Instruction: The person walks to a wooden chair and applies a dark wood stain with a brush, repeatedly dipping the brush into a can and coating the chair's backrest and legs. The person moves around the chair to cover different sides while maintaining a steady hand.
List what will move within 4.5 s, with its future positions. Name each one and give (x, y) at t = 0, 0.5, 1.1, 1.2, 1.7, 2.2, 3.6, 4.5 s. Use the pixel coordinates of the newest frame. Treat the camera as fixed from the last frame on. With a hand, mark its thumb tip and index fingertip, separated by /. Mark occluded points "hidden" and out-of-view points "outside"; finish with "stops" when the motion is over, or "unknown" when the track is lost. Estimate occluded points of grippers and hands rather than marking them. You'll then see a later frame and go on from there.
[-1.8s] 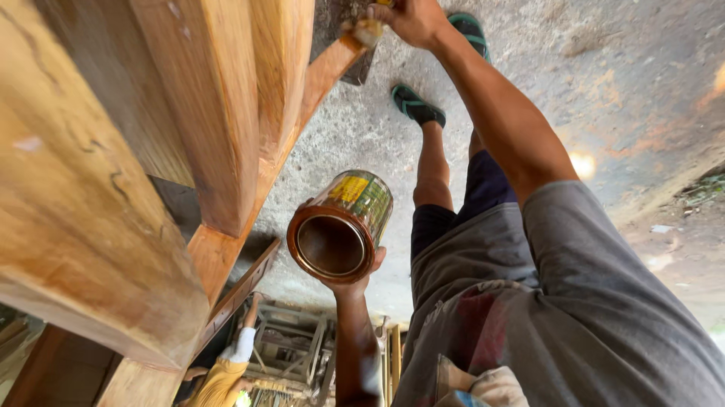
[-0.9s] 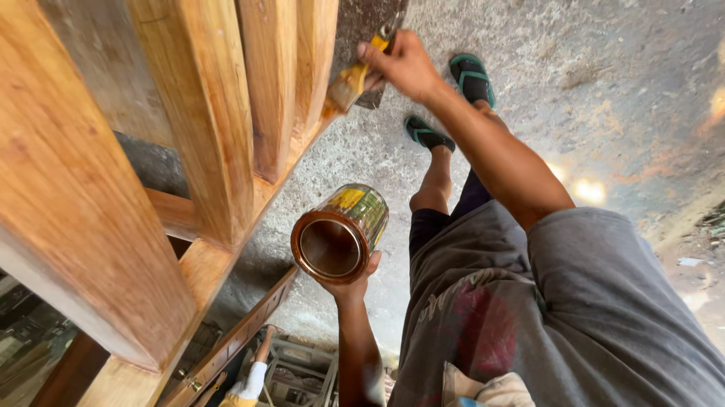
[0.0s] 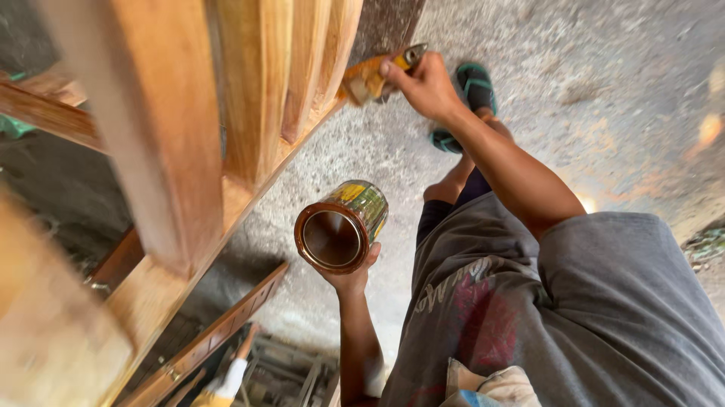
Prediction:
open metal can of wood stain: (340, 227) (336, 269) (340, 273) (341, 269) (355, 264) (359, 266) (342, 255) (346, 259)
yellow-handled paintbrush: (383, 72) (356, 75) (340, 77) (348, 56) (378, 86) (387, 75) (359, 106) (326, 81)
left hand: (377, 246)/(311, 221) (372, 284)/(305, 261) (376, 277)/(306, 274) (379, 273)/(308, 273) (397, 257)/(321, 274) (401, 257)/(325, 283) (384, 253)/(312, 262) (386, 256)/(315, 265)
right hand: (385, 63)/(385, 71) (351, 62)/(357, 73) (342, 65)/(348, 73) (334, 63)/(339, 66) (386, 100)/(373, 86) (394, 85)/(383, 74) (361, 104)/(355, 90) (322, 69)/(323, 75)

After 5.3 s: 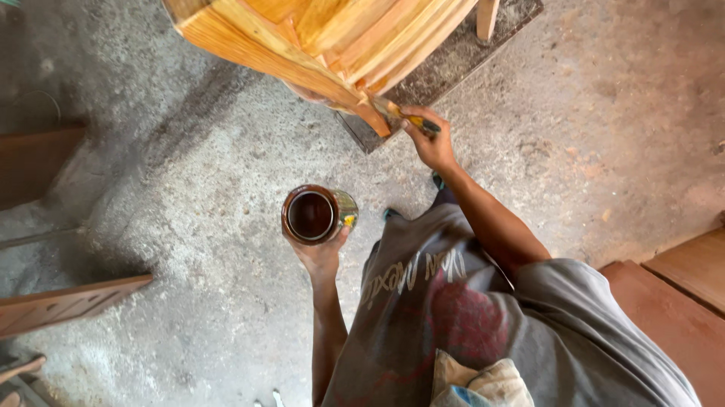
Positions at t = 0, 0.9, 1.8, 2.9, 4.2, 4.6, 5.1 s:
open metal can of wood stain: (317, 214) (320, 212) (324, 207) (322, 208) (376, 219) (392, 217) (411, 227)
yellow-handled paintbrush: (406, 118) (441, 74) (396, 68) (408, 38) (425, 61) (442, 183) (410, 225)
left hand: (349, 225)/(290, 209) (352, 224)/(292, 207) (356, 221)/(299, 204) (354, 220)/(299, 202) (410, 229)/(347, 215) (422, 234)/(355, 216) (443, 238)/(375, 221)
right hand: (404, 125)/(404, 113) (448, 62)/(436, 63) (401, 67)/(400, 66) (426, 16)/(411, 25) (427, 68)/(425, 55) (437, 185)/(438, 177) (411, 231)/(414, 225)

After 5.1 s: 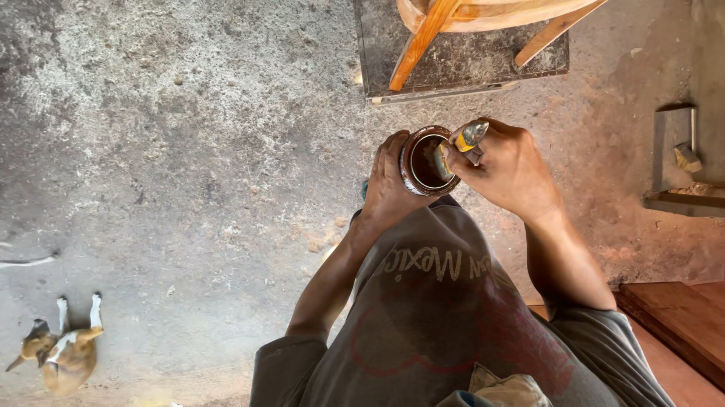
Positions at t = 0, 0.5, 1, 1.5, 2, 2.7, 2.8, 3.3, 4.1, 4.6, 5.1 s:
open metal can of wood stain: (429, 161) (436, 166) (426, 156) (395, 135) (354, 127) (371, 122) (369, 121) (360, 120) (357, 118) (360, 122) (366, 125)
yellow-handled paintbrush: (458, 146) (458, 146) (505, 141) (538, 90) (600, 12) (421, 45) (436, 34) (439, 37) (456, 33) outside outside
left hand: (445, 188)/(404, 133) (449, 194)/(411, 137) (444, 184)/(400, 127) (418, 168)/(368, 111) (378, 160)/(328, 108) (394, 156)/(345, 99) (393, 156)/(346, 98) (384, 153)/(340, 97) (379, 154)/(336, 94) (377, 159)/(340, 98) (386, 160)/(345, 99)
right hand: (454, 153)/(461, 149) (451, 150)/(462, 150) (510, 131)/(508, 132) (542, 92)/(543, 80) (569, 39)/(579, 32) (426, 75)/(433, 71) (431, 64)/(441, 62) (425, 60)/(432, 56) (458, 57)/(461, 56) (592, 15)/(615, 1) (621, 5)/outside

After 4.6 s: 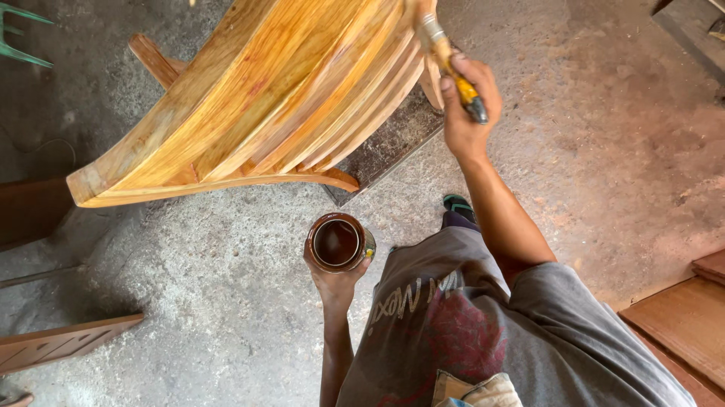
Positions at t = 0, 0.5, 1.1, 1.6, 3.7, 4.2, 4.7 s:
open metal can of wood stain: (340, 242) (344, 243) (351, 236) (356, 231) stops
yellow-handled paintbrush: (446, 59) (462, 50) (454, 61) (443, 77) hidden (405, 35) (317, 112)
left hand: (370, 260)/(315, 236) (375, 259)/(318, 235) (383, 254)/(326, 231) (387, 244)/(330, 225) (392, 248)/(336, 228) stops
right hand: (443, 76)/(450, 58) (455, 60)/(463, 47) (442, 87)/(445, 82) (450, 93)/(449, 92) unknown

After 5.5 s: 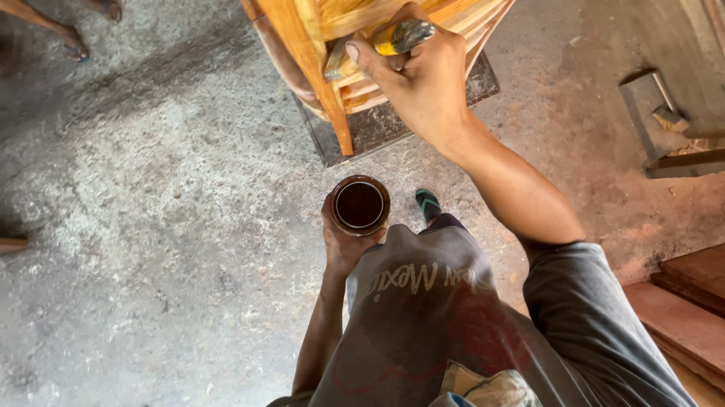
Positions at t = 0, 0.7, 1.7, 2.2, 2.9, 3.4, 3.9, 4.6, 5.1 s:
open metal can of wood stain: (360, 205) (358, 204) (389, 183) (404, 184) (381, 184) (349, 182) (342, 193) (358, 191) (359, 199)
yellow-handled paintbrush: (379, 47) (405, 49) (464, 163) (426, 165) (456, 156) (466, 139) (494, 53) (498, 63) (472, 73)
left hand: (386, 228)/(333, 192) (385, 227)/(334, 191) (411, 208)/(356, 166) (423, 207)/(370, 164) (408, 205)/(345, 171) (379, 205)/(318, 172) (372, 216)/(318, 181) (390, 214)/(332, 179) (388, 222)/(332, 187)
right hand: (366, 45)/(383, 26) (391, 42)/(402, 47) (458, 160)/(469, 151) (415, 167)/(430, 169) (452, 146)/(457, 147) (476, 133)/(476, 125) (490, 80)/(496, 71) (494, 81)/(502, 71) (471, 102)/(474, 91)

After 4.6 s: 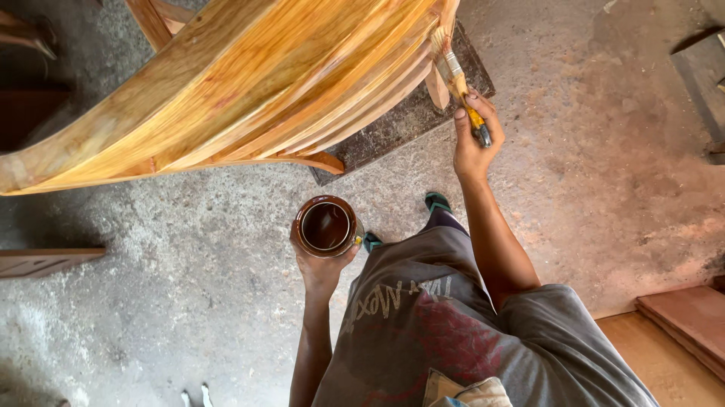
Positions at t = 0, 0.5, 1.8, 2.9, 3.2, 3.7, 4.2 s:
open metal can of wood stain: (326, 226) (331, 231) (305, 233) (301, 239) (303, 234) (306, 232) (310, 229)
yellow-handled paintbrush: (459, 86) (430, 102) (365, 169) (388, 130) (333, 172) (413, 112) (442, 118)
left hand: (359, 245)/(301, 217) (361, 251)/(305, 222) (331, 252)/(284, 221) (326, 258)/(279, 229) (326, 256)/(284, 223) (330, 253)/(286, 220) (337, 250)/(287, 219)
right hand: (457, 105)/(464, 94) (431, 131)/(434, 120) (368, 186)/(367, 181) (384, 151)/(384, 149) (346, 181)/(343, 180) (416, 129)/(416, 128) (440, 118)/(441, 113)

